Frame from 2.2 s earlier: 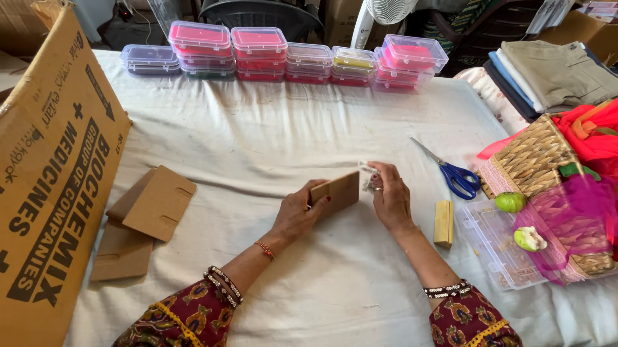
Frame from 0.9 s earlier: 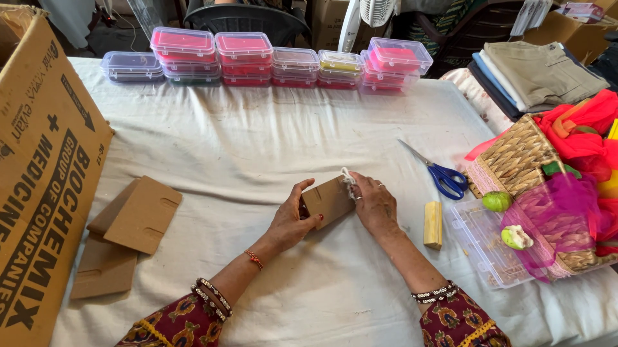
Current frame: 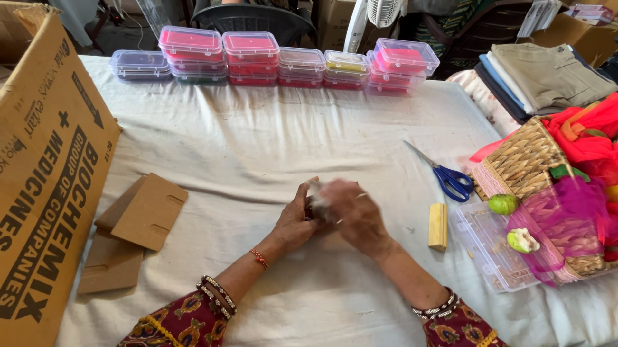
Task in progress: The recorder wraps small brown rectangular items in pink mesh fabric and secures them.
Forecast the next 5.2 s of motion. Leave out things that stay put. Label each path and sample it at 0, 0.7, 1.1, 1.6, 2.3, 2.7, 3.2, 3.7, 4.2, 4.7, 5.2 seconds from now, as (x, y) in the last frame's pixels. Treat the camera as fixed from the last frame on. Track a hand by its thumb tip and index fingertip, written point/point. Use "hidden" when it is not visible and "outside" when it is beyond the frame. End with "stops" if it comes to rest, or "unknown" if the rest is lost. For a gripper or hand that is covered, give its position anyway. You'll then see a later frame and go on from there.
small brown rectangular board: (323, 204) (328, 192) (321, 190) (334, 186) (324, 213) (348, 201) (348, 201) (307, 194) (249, 170) stops
brown rectangular board: (150, 211) (150, 211) (150, 211) (150, 211) (223, 173) (328, 182) (329, 199) (337, 187) (318, 202) (323, 199) (327, 198)
small white cloth: (319, 200) (366, 179) (354, 188) (358, 183) (339, 198) (365, 179) (354, 180) (354, 186) (331, 200) (345, 186) (315, 196)
left hand: (327, 222)/(317, 177) (310, 199)/(314, 168) (299, 197)/(299, 165) (240, 180)/(229, 151) (227, 167)/(234, 142) (331, 178)/(349, 167) (323, 220)/(314, 179) (316, 213)/(303, 165) (307, 189)/(296, 163) (325, 224)/(313, 170) (332, 214)/(319, 163)
right hand: (333, 204)/(321, 190) (352, 186)/(363, 172) (355, 190)/(357, 179) (353, 187)/(362, 176) (349, 200)/(336, 191) (369, 187)/(369, 171) (354, 190)/(353, 172) (337, 206)/(350, 174) (325, 218)/(326, 191) (348, 198)/(346, 176) (342, 209)/(321, 188)

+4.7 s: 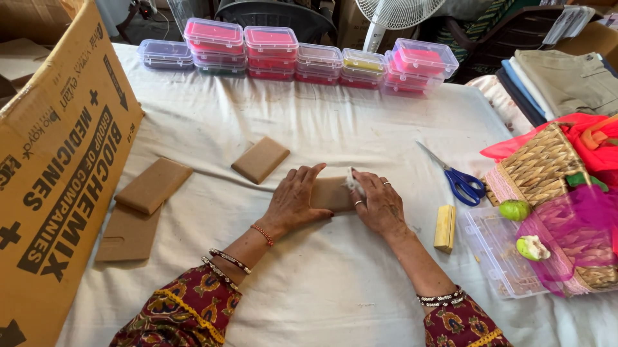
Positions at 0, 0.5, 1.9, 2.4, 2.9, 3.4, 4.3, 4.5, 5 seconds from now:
brown rectangular board: (330, 194) (334, 192) (339, 197) (325, 187) (336, 191) (338, 191) (347, 194) (340, 197) (347, 195)
small white cloth: (353, 183) (323, 190) (367, 180) (349, 177) (344, 176) (327, 185) (376, 170) (336, 189) (372, 179)
left hand: (331, 219)/(322, 165) (338, 209)/(328, 157) (330, 205)/(322, 157) (322, 194)/(307, 151) (324, 203)/(333, 158) (335, 208)/(331, 162) (339, 209)/(341, 187) (339, 210)/(339, 195) (341, 207)/(343, 189)
right hand: (356, 195)/(355, 173) (349, 205)/(329, 182) (373, 182)/(368, 168) (367, 196)/(350, 175) (361, 189)/(348, 171) (342, 199)/(328, 184) (382, 177)/(382, 165) (342, 194)/(339, 182) (378, 185)/(377, 170)

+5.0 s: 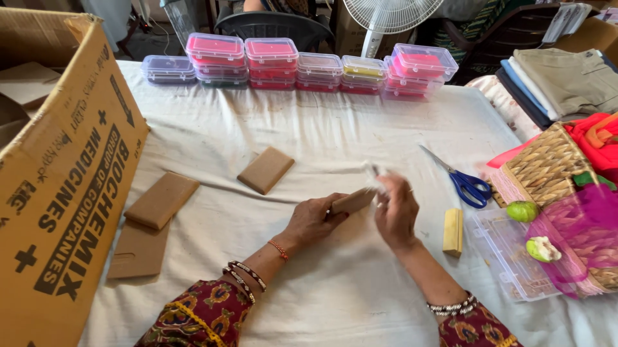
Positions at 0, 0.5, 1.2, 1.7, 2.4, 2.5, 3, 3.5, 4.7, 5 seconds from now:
small white cloth: (378, 185) (391, 172) (362, 187) (379, 179) (379, 187) (379, 186) (382, 188) (341, 200) (336, 202) (382, 184)
left hand: (347, 214)/(348, 195) (344, 214)/(346, 197) (345, 213)/(345, 195) (341, 206)/(342, 186) (340, 207)/(339, 195) (339, 206)/(338, 196) (342, 210)/(339, 196) (338, 207)/(337, 194) (343, 217)/(336, 209) (344, 214)/(342, 196)
right hand: (383, 191)/(382, 176) (393, 181)/(397, 170) (372, 193)/(370, 183) (383, 183)/(386, 170) (388, 202)/(376, 172) (384, 189)/(381, 167) (387, 195)/(380, 168) (358, 205)/(332, 191) (362, 207)/(336, 191) (387, 191)/(378, 172)

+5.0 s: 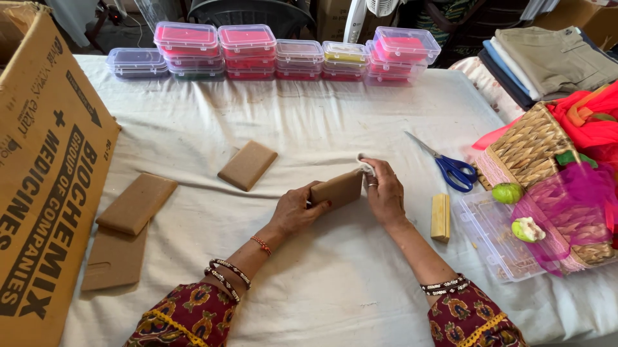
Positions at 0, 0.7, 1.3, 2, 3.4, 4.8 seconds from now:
brown rectangular board: (337, 191) (336, 176) (327, 191) (336, 194) (336, 194) (326, 195)
small white cloth: (367, 171) (367, 180) (337, 189) (356, 177) (356, 177) (315, 188)
left hand: (330, 203)/(328, 186) (327, 196)/(329, 186) (326, 202)/(327, 173) (330, 204)/(330, 190) (331, 203)/(329, 192) (315, 186)/(322, 182)
right hand: (372, 177)/(362, 158) (364, 173)/(349, 165) (332, 203)/(339, 183) (353, 187)/(348, 174) (364, 171)/(364, 159) (326, 201)/(314, 179)

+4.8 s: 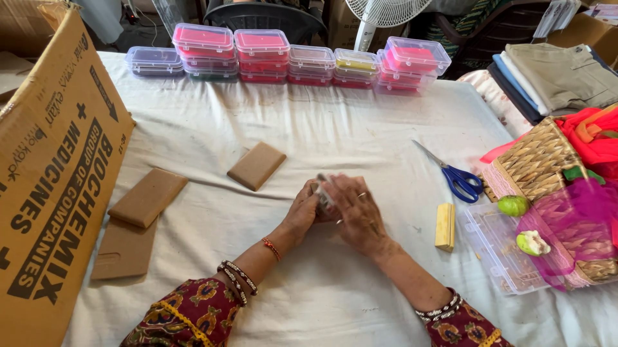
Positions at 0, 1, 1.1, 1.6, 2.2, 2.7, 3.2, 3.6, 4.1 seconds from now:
brown rectangular board: (333, 200) (342, 198) (339, 198) (344, 199) (341, 201) (344, 190) (340, 185) (337, 185) (329, 202)
small white cloth: (323, 193) (369, 177) (361, 182) (374, 181) (362, 182) (375, 182) (358, 188) (361, 191) (335, 192)
left hand: (322, 191)/(330, 187) (328, 191)/(333, 181) (327, 190)/(332, 180) (329, 193)/(335, 182) (330, 195)/(335, 183) (332, 199)/(328, 183) (336, 203)/(333, 184) (337, 203)/(325, 172) (336, 209)/(326, 180)
right hand: (333, 206)/(323, 184) (369, 177)/(370, 170) (367, 181)/(369, 168) (373, 178)/(371, 170) (360, 184)/(359, 172) (372, 174)/(363, 172) (363, 178)/(351, 178) (350, 197)/(357, 178) (340, 204)/(330, 189)

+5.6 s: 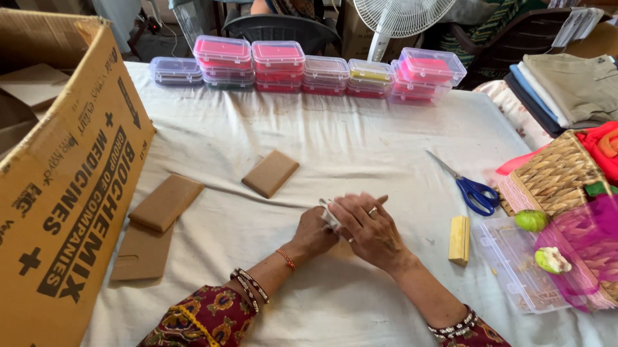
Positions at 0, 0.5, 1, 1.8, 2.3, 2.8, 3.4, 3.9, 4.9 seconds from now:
brown rectangular board: (352, 210) (355, 209) (358, 207) (349, 215) (353, 201) (358, 198) (346, 193) (343, 207) (354, 209)
small white cloth: (330, 214) (381, 194) (387, 185) (352, 209) (391, 187) (391, 184) (369, 191) (356, 206) (361, 198)
left hand: (341, 227)/(340, 221) (355, 220)/(356, 207) (352, 218)/(355, 204) (350, 221)/(353, 211) (350, 211)/(349, 201) (345, 208)/(348, 192) (343, 205)/(348, 197) (346, 218)/(347, 204) (350, 216)/(350, 205)
right hand: (336, 226)/(331, 204) (382, 194)/(387, 178) (391, 187)/(392, 177) (354, 209)/(359, 194) (405, 179)/(391, 182) (389, 181)/(388, 175) (358, 197)/(361, 180) (378, 209)/(355, 192) (374, 199)/(363, 183)

